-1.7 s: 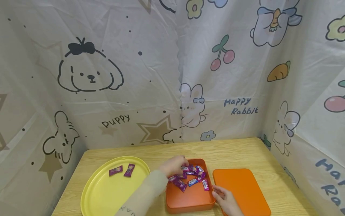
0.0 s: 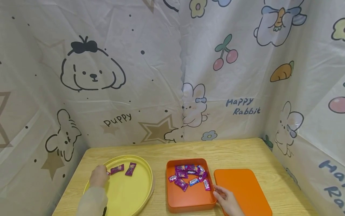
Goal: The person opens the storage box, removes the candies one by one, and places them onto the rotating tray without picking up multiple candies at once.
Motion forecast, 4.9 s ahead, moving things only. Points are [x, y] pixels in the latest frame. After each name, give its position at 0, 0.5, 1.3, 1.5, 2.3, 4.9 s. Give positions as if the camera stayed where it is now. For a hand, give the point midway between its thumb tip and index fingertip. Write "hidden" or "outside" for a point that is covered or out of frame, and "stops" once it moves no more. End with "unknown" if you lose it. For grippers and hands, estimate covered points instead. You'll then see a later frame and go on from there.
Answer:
red candy with white label: [108, 173] hidden hidden hidden [103, 182] [103, 182]

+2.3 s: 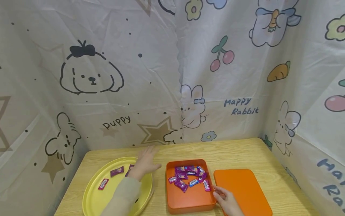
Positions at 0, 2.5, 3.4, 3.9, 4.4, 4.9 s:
blue candy with white label: [194, 182] hidden hidden hidden [180, 164] [148, 165]

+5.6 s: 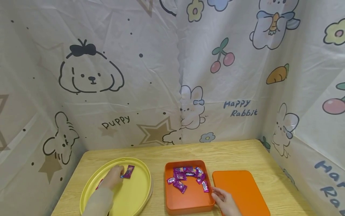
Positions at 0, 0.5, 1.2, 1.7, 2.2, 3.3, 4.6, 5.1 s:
blue candy with white label: [122, 176] [119, 179] [120, 178] [118, 180] stops
purple wrapped candy: [181, 187] [181, 187] [181, 187] [181, 187] [181, 187] [184, 188] hidden [188, 178]
left hand: [120, 175] [118, 176] [119, 176] [126, 167] [154, 159] [180, 184] unknown

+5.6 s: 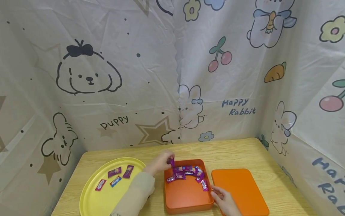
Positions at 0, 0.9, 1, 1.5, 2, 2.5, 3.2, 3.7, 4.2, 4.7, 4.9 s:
purple wrapped candy: [171, 161] [141, 171] [141, 172] [139, 175] [139, 176] [136, 178] stops
left hand: [169, 160] [140, 170] [140, 171] [137, 174] [136, 175] [139, 163] [173, 162] [193, 175] [200, 186] stops

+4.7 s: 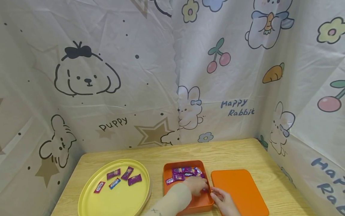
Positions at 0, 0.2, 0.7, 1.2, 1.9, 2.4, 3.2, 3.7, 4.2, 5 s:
pink candy with white label: [204, 189] [204, 190] hidden hidden hidden hidden [141, 172] [142, 186] [143, 188] [140, 189]
left hand: [199, 190] [198, 189] [200, 187] [200, 189] [197, 183] [185, 170] [141, 171] [139, 184] [142, 187] [147, 171]

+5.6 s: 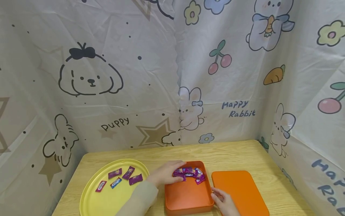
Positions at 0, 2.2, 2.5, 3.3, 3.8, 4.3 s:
purple wrapped candy: [188, 170] hidden hidden hidden hidden [178, 170]
left hand: [180, 168] [189, 171] [189, 172] [189, 172] [189, 168] [174, 167]

